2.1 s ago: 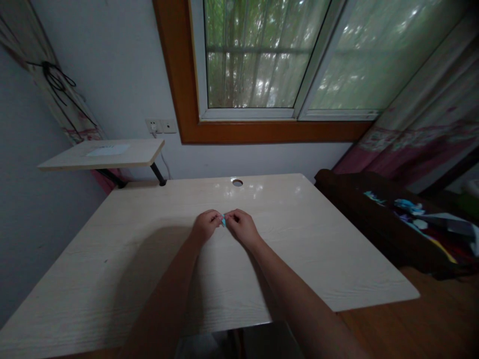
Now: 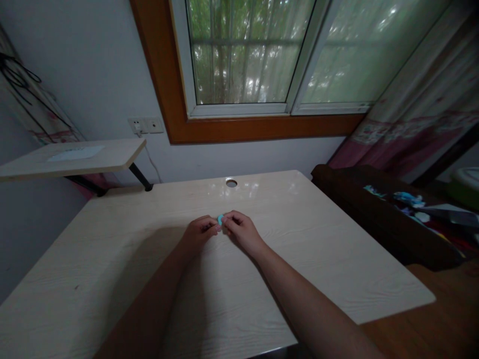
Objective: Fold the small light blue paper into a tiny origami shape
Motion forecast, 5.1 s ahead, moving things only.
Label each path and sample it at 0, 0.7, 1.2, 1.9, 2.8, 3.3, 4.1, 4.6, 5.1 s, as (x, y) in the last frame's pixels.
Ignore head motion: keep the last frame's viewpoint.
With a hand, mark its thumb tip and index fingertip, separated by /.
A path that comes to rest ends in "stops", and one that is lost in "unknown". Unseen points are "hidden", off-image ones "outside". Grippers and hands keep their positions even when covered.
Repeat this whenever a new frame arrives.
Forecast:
left hand: (219, 227)/(218, 232) (217, 227)/(216, 232) (218, 228)/(218, 234) (217, 224)/(219, 221) (217, 225)/(219, 225) (218, 224)/(219, 223) (217, 221)/(213, 220) stops
right hand: (223, 219)/(222, 223) (222, 222)/(221, 211) (226, 216)/(226, 214) (222, 219)/(223, 219) (223, 220)/(223, 221) stops

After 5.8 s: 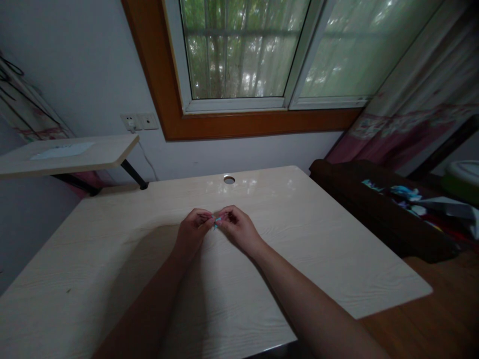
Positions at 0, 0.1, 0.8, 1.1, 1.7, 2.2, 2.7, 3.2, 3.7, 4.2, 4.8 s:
right hand: (217, 222)/(219, 216) (217, 221)/(218, 217) (218, 221)/(217, 219) (218, 222)/(217, 221) stops

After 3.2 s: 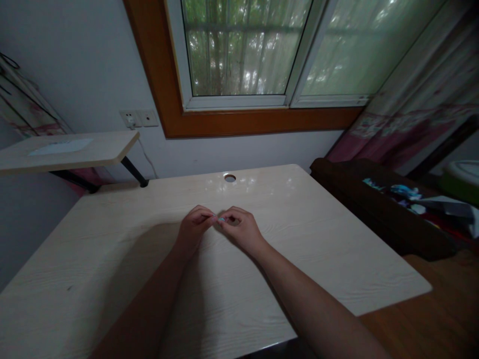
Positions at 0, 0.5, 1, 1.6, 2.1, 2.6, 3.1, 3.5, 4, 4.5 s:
left hand: (216, 218)/(216, 220) (214, 218)/(214, 220) (208, 213)/(211, 216) (217, 217)/(216, 219) (215, 215)/(215, 218) (217, 217)/(216, 219) (215, 216)/(214, 211) (217, 217)/(218, 215) stops
right hand: (219, 221)/(219, 222) (218, 223)/(218, 224) (219, 223)/(219, 223) (219, 222)/(219, 222) (219, 221)/(219, 222) (219, 222)/(219, 224) (221, 216)/(219, 222) (223, 213)/(221, 220) stops

